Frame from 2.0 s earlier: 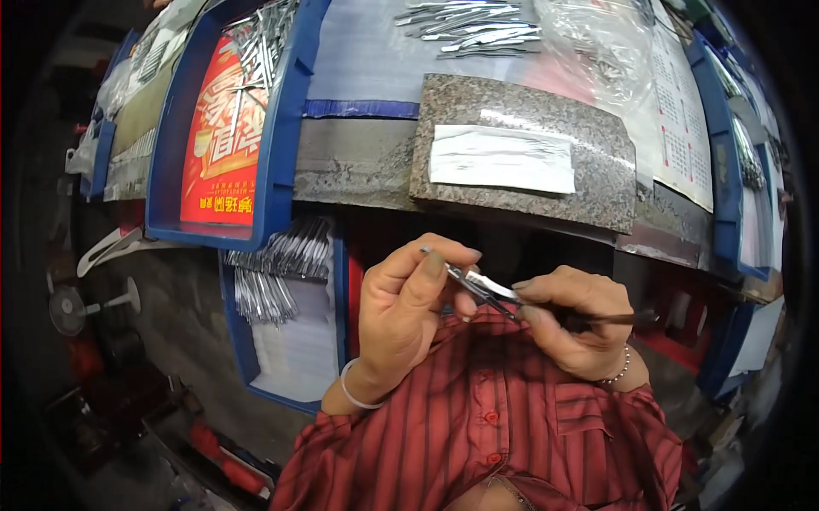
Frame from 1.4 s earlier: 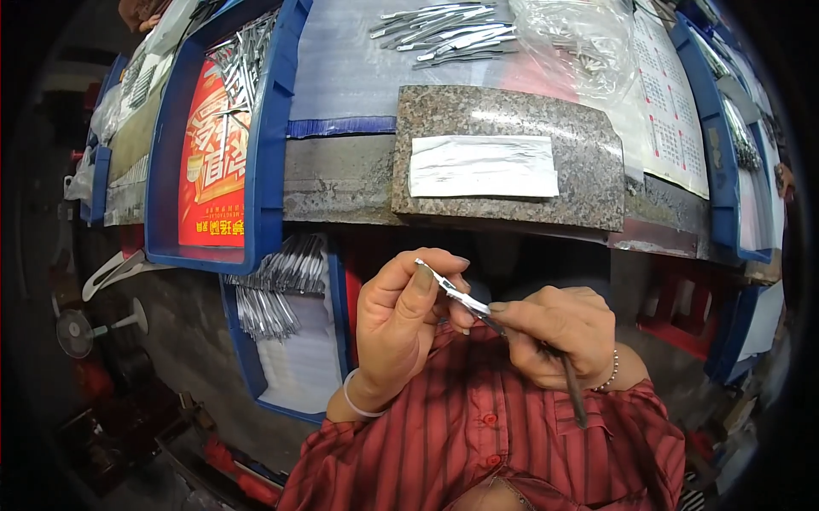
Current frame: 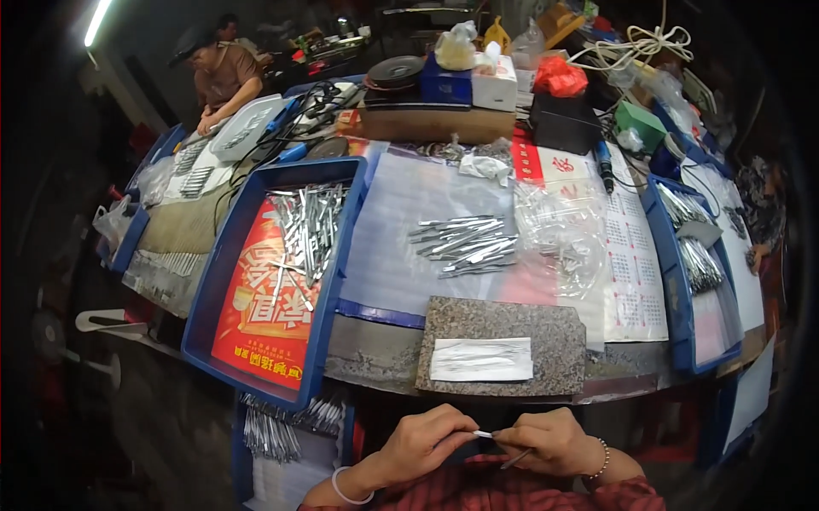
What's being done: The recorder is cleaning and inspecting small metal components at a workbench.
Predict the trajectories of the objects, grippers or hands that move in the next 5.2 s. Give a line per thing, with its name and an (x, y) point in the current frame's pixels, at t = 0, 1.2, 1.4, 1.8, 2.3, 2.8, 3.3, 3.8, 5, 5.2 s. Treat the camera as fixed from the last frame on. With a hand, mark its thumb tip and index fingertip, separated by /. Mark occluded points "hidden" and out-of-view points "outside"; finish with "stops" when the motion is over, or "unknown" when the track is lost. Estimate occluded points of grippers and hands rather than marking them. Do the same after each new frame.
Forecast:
small dark metal hammer: (520, 456) (558, 367) (592, 365) (560, 357) (518, 363) (504, 352) (499, 379) (528, 361) (584, 382) (569, 389)
silver metal tweezers: (479, 433) (484, 369) (485, 365) (485, 368) (464, 367) (462, 365) (457, 364) (467, 363) (476, 370) (477, 420)
left hand: (470, 436)/(471, 425) (459, 374)/(465, 361) (458, 373)/(466, 363) (465, 376)/(469, 363) (447, 372)/(448, 360) (445, 372)/(447, 360) (441, 374)/(445, 362) (443, 371)/(446, 361) (437, 381)/(441, 372) (438, 428)/(443, 418)
right hand: (504, 452)/(499, 438) (528, 368)/(526, 361) (642, 405)/(590, 342) (522, 360)/(518, 352) (482, 364)/(487, 361) (490, 348)/(483, 347) (450, 374)/(461, 363) (533, 355)/(510, 352) (587, 367)/(558, 362) (559, 394)/(535, 391)

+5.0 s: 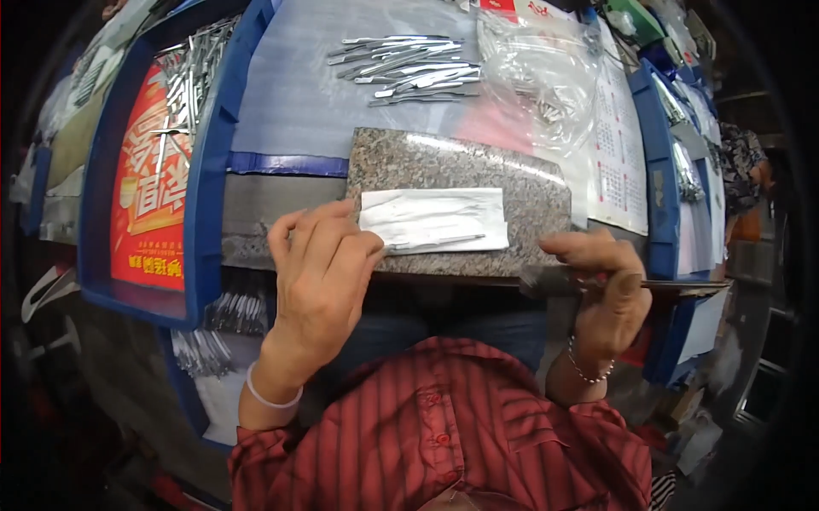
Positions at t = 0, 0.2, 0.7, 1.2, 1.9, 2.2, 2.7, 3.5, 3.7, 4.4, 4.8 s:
small dark metal hammer: (595, 281) (564, 282) (529, 315) (517, 327) (523, 311) (556, 295) (581, 258) (532, 276) (503, 264) (585, 248) (588, 263)
silver metal tweezers: (429, 243) (437, 321) (426, 361) (410, 361) (420, 330) (455, 308) (421, 237) (432, 238) (416, 236) (444, 224) (428, 266)
left hand: (372, 260)/(376, 247) (381, 331)/(387, 322) (382, 373)/(384, 372) (364, 364)/(362, 365) (371, 335)/(369, 335) (408, 309)/(404, 304) (378, 244)/(377, 239) (403, 250)/(405, 232) (394, 252)/(398, 230) (392, 242)/(399, 226) (379, 278)/(383, 274)
right hand: (607, 261)/(553, 242) (550, 288)/(516, 277) (474, 348)/(471, 338) (455, 350)/(456, 339) (468, 333)/(465, 322) (510, 312)/(501, 297) (588, 251)/(545, 215) (493, 288)/(464, 232) (424, 265)/(428, 225) (598, 240)/(533, 226) (565, 264)/(548, 243)

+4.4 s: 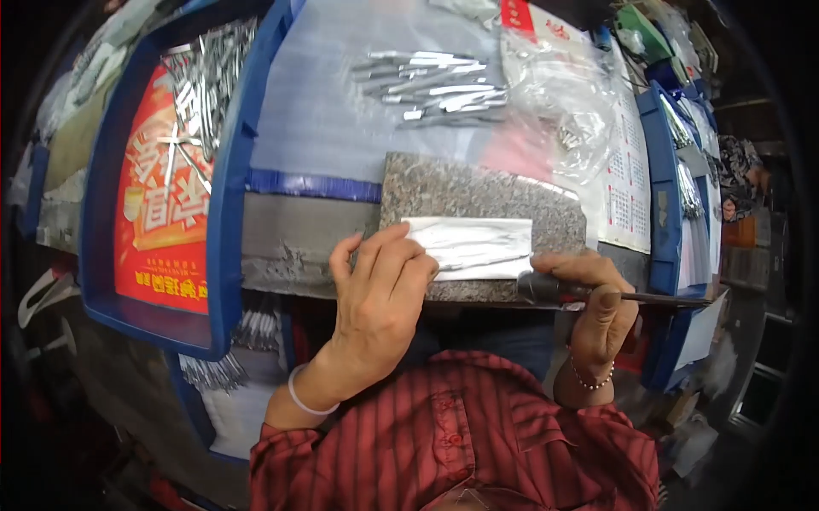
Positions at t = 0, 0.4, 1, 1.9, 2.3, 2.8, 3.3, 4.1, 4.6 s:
small dark metal hammer: (599, 294) (596, 299) (594, 374) (562, 352) (553, 357) (544, 347) (529, 356) (450, 371) (437, 387)
silver metal tweezers: (471, 264) (459, 306) (493, 409) (467, 375) (461, 373) (459, 372) (439, 378) (193, 375) hidden
left hand: (421, 279)/(431, 266) (414, 316)/(421, 316) (428, 416)/(440, 426) (421, 383)/(422, 377) (416, 378)/(419, 369) (413, 376)/(418, 363) (415, 386)/(419, 377) (200, 385)/(197, 383) (202, 393)/(193, 386)
right hand: (611, 291)/(553, 271) (576, 300)/(563, 281) (548, 393)/(546, 380) (510, 370)/(513, 361) (499, 372)/(502, 366) (500, 365)/(491, 358) (475, 371)/(471, 367) (420, 378)/(414, 375) (409, 391)/(406, 382)

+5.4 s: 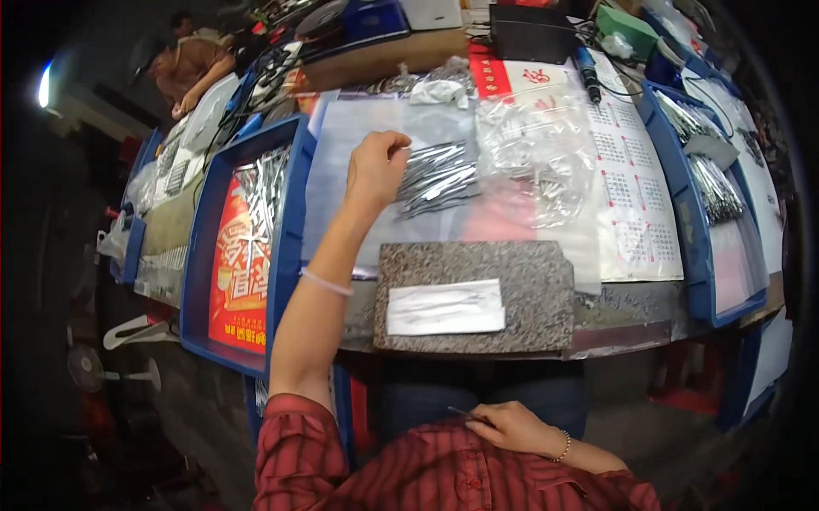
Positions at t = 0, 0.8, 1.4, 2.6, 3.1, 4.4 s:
small dark metal hammer: (471, 415) (482, 406) hidden (573, 247) (581, 193) (513, 443)
silver metal tweezers: hidden (418, 116) (474, 369) (468, 398) (451, 413) (450, 398)
left hand: (401, 153)/(398, 145) (397, 138)/(393, 139) (446, 387)/(436, 383) (465, 400)/(470, 391) (440, 405)/(447, 398) (431, 384)/(445, 373)
right hand: (469, 427)/(472, 420) (475, 415)/(471, 405) (482, 406)/(484, 371) (548, 260)/(550, 247) (560, 201)/(559, 194) (484, 417)/(470, 404)

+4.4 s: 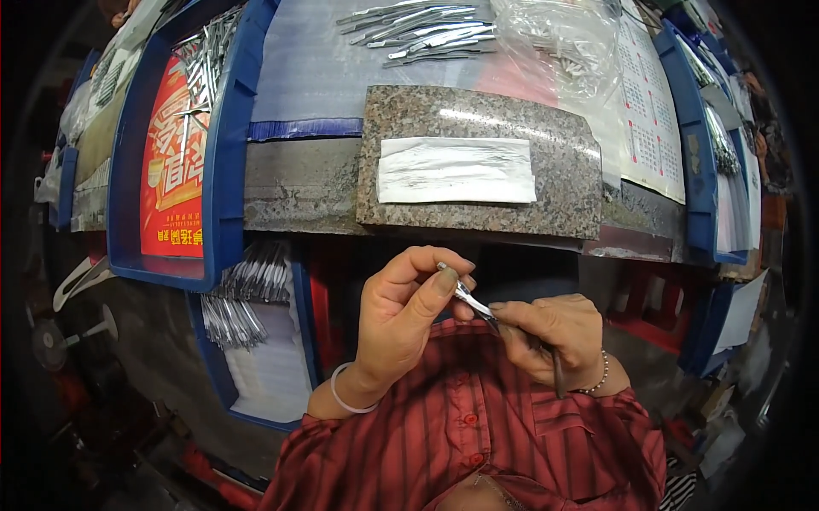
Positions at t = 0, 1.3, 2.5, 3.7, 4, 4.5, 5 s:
small dark metal hammer: (550, 358) (603, 324) (536, 195) (536, 154) (563, 169) (633, 244) (620, 235)
silver metal tweezers: (468, 298) (504, 264) (451, 189) (427, 182) (436, 182) (440, 185) (419, 212)
left hand: (444, 278)/(461, 262) (458, 261)/(462, 248) (422, 198)/(425, 176) (398, 194)/(400, 177) (393, 193)/(394, 181) (388, 190)/(387, 179) (356, 232)/(355, 225)
right hand: (506, 323)/(498, 305) (549, 281)/(542, 254) (462, 189)/(470, 184) (479, 141)/(459, 153) (591, 163)/(549, 161) (638, 228)/(598, 231) (614, 221)/(561, 217)

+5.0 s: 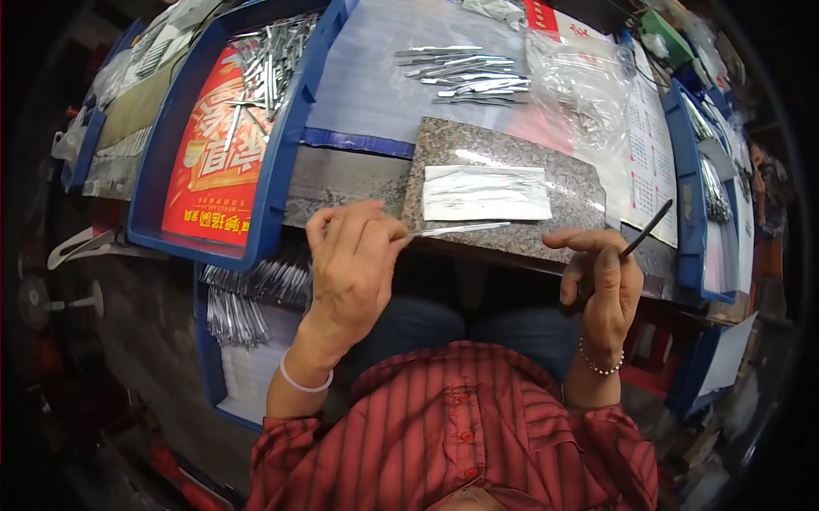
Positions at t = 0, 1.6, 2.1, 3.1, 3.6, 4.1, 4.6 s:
small dark metal hammer: (619, 259) (535, 295) (539, 294) (553, 233) (563, 234) (588, 259) (566, 278)
silver metal tweezers: (456, 229) (219, 339) hidden hidden hidden hidden hidden
left hand: (397, 239)/(400, 232) (217, 349)/(216, 351) (229, 425)/(221, 421) outside (460, 267)/(452, 217) outside (426, 46)/(427, 31)
right hand: (615, 247)/(572, 244) (518, 291)/(487, 288) (501, 304)/(471, 296) (535, 240)/(538, 224) (539, 248)/(542, 224) (555, 260)/(549, 253) (544, 280)/(545, 261)

